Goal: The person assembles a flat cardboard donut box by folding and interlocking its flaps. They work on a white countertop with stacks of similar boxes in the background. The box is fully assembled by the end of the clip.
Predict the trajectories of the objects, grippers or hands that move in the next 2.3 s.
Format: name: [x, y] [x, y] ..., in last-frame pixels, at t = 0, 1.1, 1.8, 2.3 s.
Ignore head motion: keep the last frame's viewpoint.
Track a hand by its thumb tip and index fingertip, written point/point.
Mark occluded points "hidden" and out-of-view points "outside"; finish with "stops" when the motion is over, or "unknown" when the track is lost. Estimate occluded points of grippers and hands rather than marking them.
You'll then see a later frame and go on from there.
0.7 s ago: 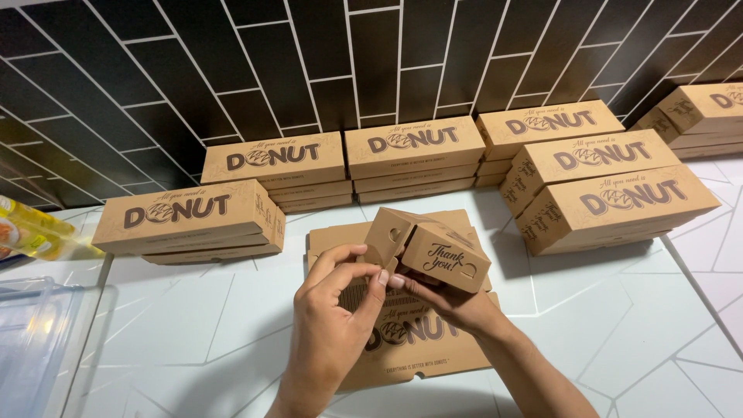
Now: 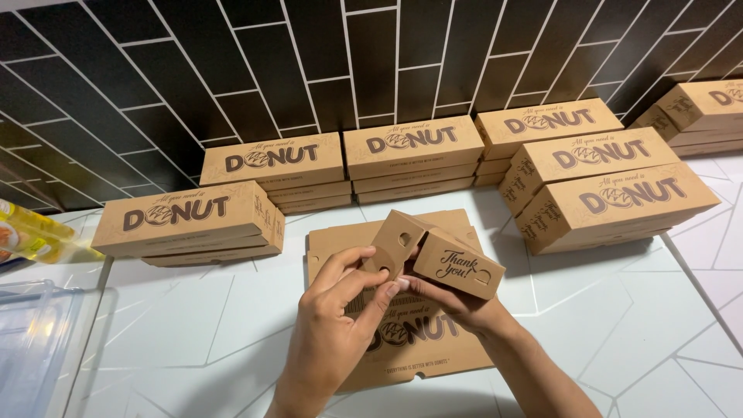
brown cardboard donut box with "Thank you!" print: [433, 253] [433, 253] [435, 250] [452, 253]
left hand: [392, 290]/[391, 278] [385, 281]/[386, 272] [384, 272]/[389, 254] [407, 273]/[401, 229]
right hand: [406, 279]/[410, 261] [403, 276]/[403, 262] [410, 271]/[402, 251] [422, 247]/[430, 288]

